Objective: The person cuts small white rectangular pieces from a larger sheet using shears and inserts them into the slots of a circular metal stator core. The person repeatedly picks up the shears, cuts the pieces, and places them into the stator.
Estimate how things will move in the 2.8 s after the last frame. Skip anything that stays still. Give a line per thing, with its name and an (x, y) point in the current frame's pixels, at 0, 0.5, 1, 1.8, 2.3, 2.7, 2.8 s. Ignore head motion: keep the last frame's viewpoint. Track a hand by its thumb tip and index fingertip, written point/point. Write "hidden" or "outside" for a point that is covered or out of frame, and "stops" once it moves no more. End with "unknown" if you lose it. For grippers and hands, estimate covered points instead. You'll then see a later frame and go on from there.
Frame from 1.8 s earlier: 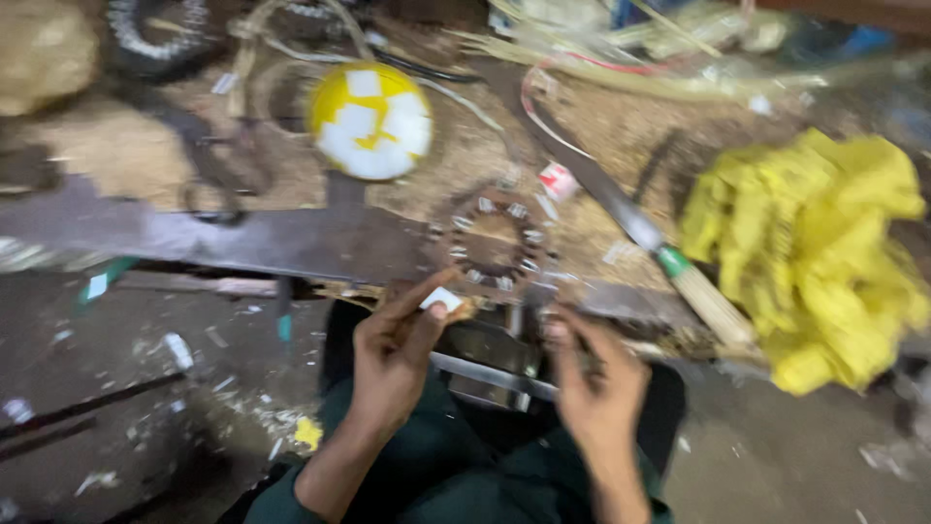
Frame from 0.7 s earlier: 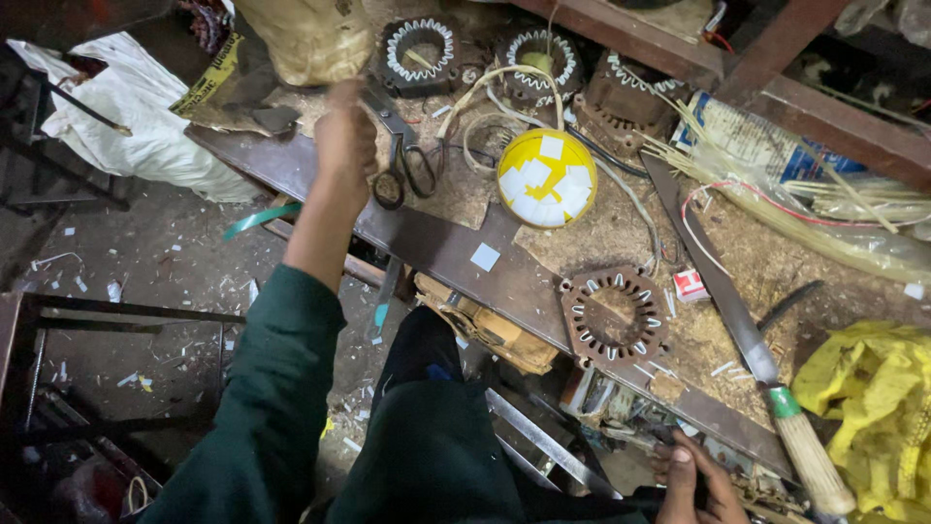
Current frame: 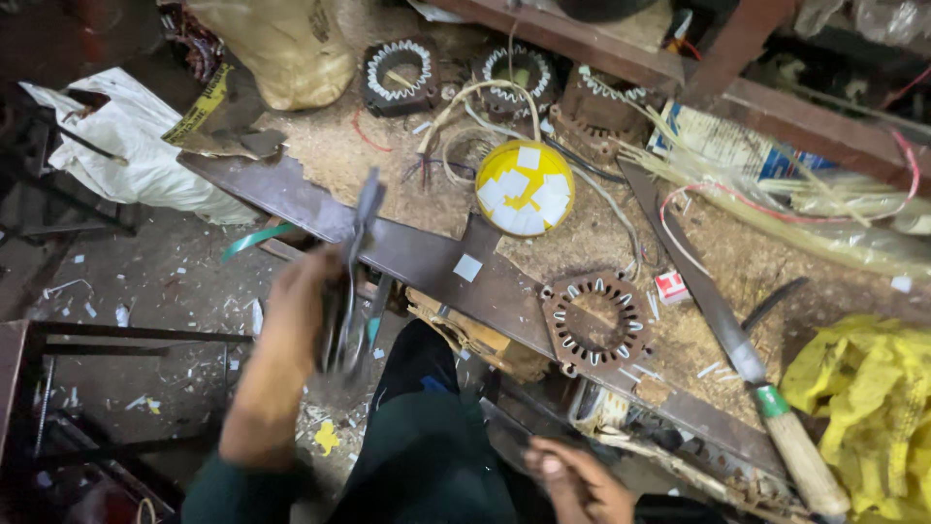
large metal shears: (354, 269) (558, 423) (574, 463) (555, 453) (559, 456) (568, 454) (568, 452)
left hand: (331, 265)/(356, 251) (524, 410)/(575, 380) (571, 391)/(573, 362) (580, 389)/(582, 365) (579, 398)/(576, 373) (566, 394)/(567, 372) (567, 392)/(566, 370)
right hand: (564, 461)/(544, 437) (504, 498)/(527, 440) (537, 467)/(550, 440) (520, 477)/(550, 426) (524, 472)/(558, 421) (534, 470)/(568, 414) (532, 468)/(566, 415)

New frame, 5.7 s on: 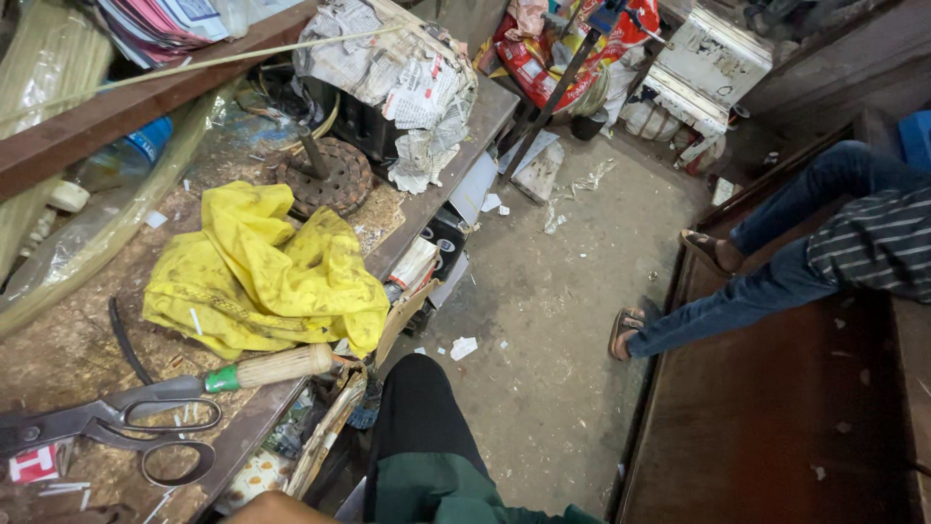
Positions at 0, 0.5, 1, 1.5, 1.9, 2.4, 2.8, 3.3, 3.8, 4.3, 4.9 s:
rusty slotted stator core: outside outside outside outside outside outside outside outside outside (98, 521) (111, 513)
small white insulation piece: hidden hidden outside (206, 508) (160, 505) (185, 493) (175, 494) (177, 490) (179, 486) stops
right hand: outside outside outside (220, 521)/(203, 501) (172, 511)/(152, 496) (186, 497)/(180, 481) (200, 497)/(190, 483) (214, 485)/(197, 474) (206, 494)/(190, 480) stops

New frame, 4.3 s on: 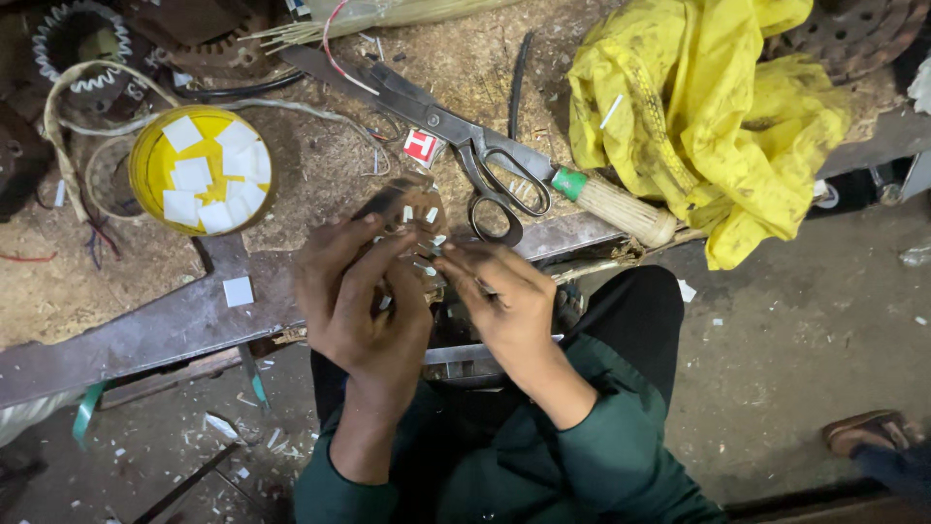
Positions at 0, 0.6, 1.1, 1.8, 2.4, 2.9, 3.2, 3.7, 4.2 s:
rusty slotted stator core: (399, 239) (405, 237) (405, 236) (428, 259) (421, 254) (422, 254) (424, 256) (406, 267) (361, 253)
left hand: (388, 253)/(403, 239) (387, 251)/(401, 242) (388, 252)/(404, 240) (387, 222)/(414, 186) (423, 270)/(429, 242) (423, 272)/(435, 238) (427, 269)/(435, 231) (365, 247)/(366, 215) (270, 185)/(278, 176)
right hand: (445, 268)/(451, 251) (446, 267)/(451, 251) (450, 269)/(451, 251) (453, 251)/(468, 212) (456, 253)/(464, 203) (461, 258)/(468, 203) (462, 260)/(466, 203) (446, 264)/(444, 218) (498, 227)/(480, 173)

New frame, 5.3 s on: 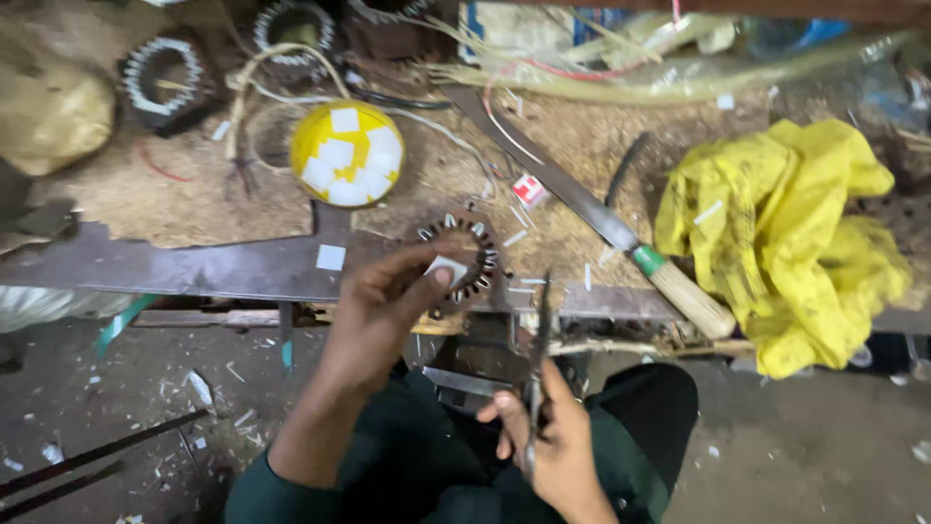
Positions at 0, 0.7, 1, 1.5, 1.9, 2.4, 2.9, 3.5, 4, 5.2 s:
large metal shears: (537, 376) (518, 392) (514, 387) (515, 378) (508, 379) (506, 380) (566, 209) stops
small white insulation piece: (447, 271) (506, 310) (505, 310) (502, 314) (501, 317) (499, 321) (497, 325) (508, 338) (509, 369) (516, 289)
left hand: (447, 274)/(455, 246) (510, 326)/(506, 300) (510, 327)/(504, 300) (509, 332)/(501, 302) (494, 322)/(496, 311) (493, 326)/(495, 315) (493, 330)/(492, 309) (494, 345)/(498, 326) (492, 372)/(500, 356) (467, 255)/(427, 212)
right hand: (503, 401)/(520, 352) (484, 427)/(518, 361) (486, 417)/(514, 357) (486, 408)/(517, 347) (483, 413)/(515, 350) (480, 415)/(514, 354) (581, 287)/(589, 223) (518, 354)/(513, 334) (518, 378)/(521, 348) (512, 297)/(520, 283)

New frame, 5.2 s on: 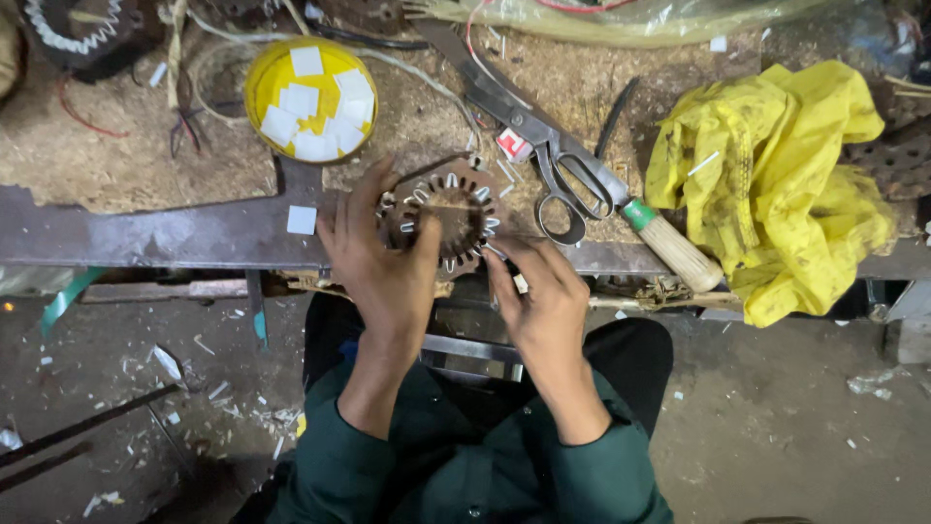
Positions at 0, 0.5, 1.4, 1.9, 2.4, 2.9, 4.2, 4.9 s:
rusty slotted stator core: (442, 218) (482, 234) (495, 229) (495, 229) (499, 227) (502, 229) (494, 219) (466, 249)
small white insulation piece: (493, 250) (507, 254) (508, 257) (509, 258) (511, 254) (516, 250) hidden hidden
left hand: (438, 215)/(389, 169) (473, 247)/(487, 205) (484, 248)/(502, 233) (480, 250)/(497, 236) (476, 250)/(494, 238) (472, 256)/(494, 243) (458, 245)/(478, 231) (434, 268)/(422, 213)
right hand: (490, 259)/(498, 244) (511, 262)/(518, 249) (515, 277)/(520, 254) (522, 279)/(530, 255) (512, 274)/(528, 253) (516, 272)/(527, 250) (515, 277)/(520, 254) (505, 273)/(519, 214)

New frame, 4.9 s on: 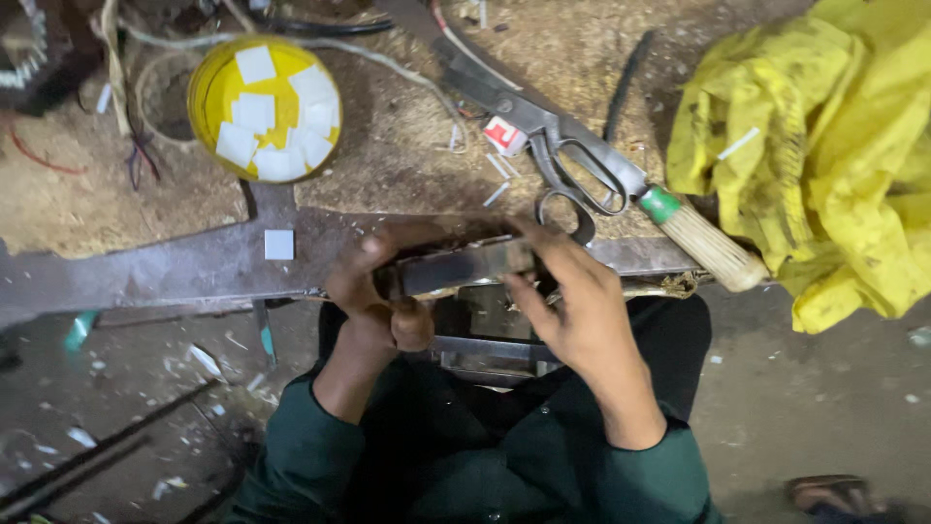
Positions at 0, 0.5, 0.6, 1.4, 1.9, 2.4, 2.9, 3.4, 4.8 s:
large metal shears: (544, 140) (544, 140) (544, 140) (544, 140) (544, 140) (544, 140) (544, 140) (544, 140) (713, 237)
rusty slotted stator core: (454, 266) (469, 293) (466, 292) (456, 269) (456, 259) (453, 262) (450, 256) (477, 260) (401, 216)
left hand: (411, 307)/(395, 236) (440, 328)/(430, 287) (445, 319)/(431, 291) (432, 349)/(420, 269) (434, 223)/(467, 195) (444, 229)/(477, 203) (440, 223)/(467, 206) (409, 219)/(417, 181) (295, 116)/(273, 74)
right hand: (505, 281)/(516, 214) (520, 277)/(525, 230) (517, 277)/(527, 230) (509, 259)/(524, 200) (513, 252)/(516, 207) (515, 245)/(521, 208) (512, 238)/(531, 191) (517, 249)/(522, 213) (597, 293)/(618, 270)

